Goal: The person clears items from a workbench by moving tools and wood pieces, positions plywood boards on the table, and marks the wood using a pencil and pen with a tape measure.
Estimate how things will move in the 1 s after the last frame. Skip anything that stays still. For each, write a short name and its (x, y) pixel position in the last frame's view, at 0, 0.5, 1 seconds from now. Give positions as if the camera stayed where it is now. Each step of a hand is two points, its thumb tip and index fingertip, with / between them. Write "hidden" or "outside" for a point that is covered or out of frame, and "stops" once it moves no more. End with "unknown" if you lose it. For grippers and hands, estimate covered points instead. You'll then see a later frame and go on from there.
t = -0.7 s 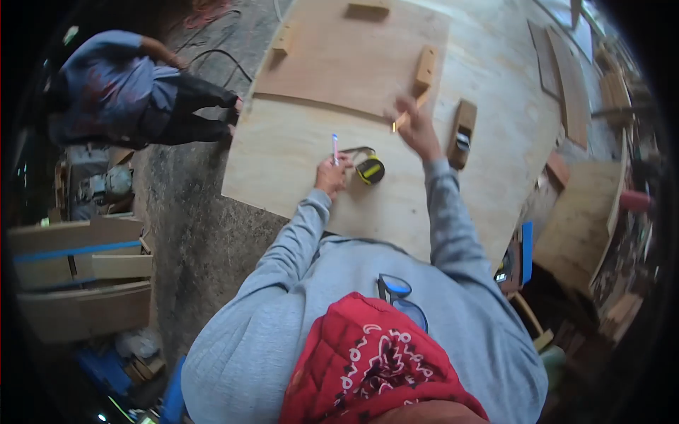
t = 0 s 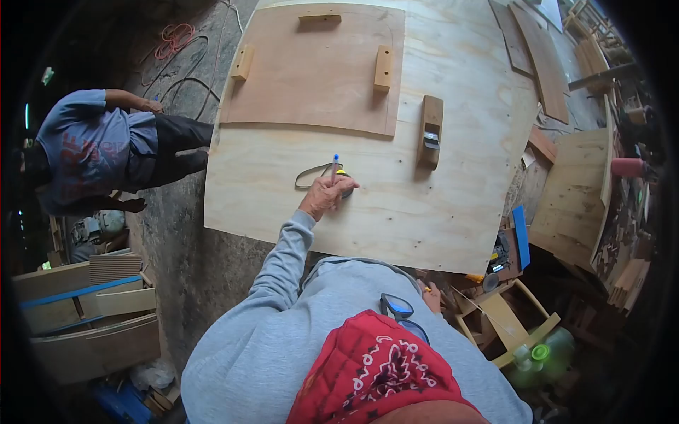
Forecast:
white pen with blue cap: (334, 170) (395, 201) (358, 169)
left hand: (350, 180)/(355, 187) (408, 224)/(410, 222) (379, 188)/(381, 183)
right hand: (416, 284)/(424, 282) (443, 292)/(447, 290) (378, 200)/(388, 185)

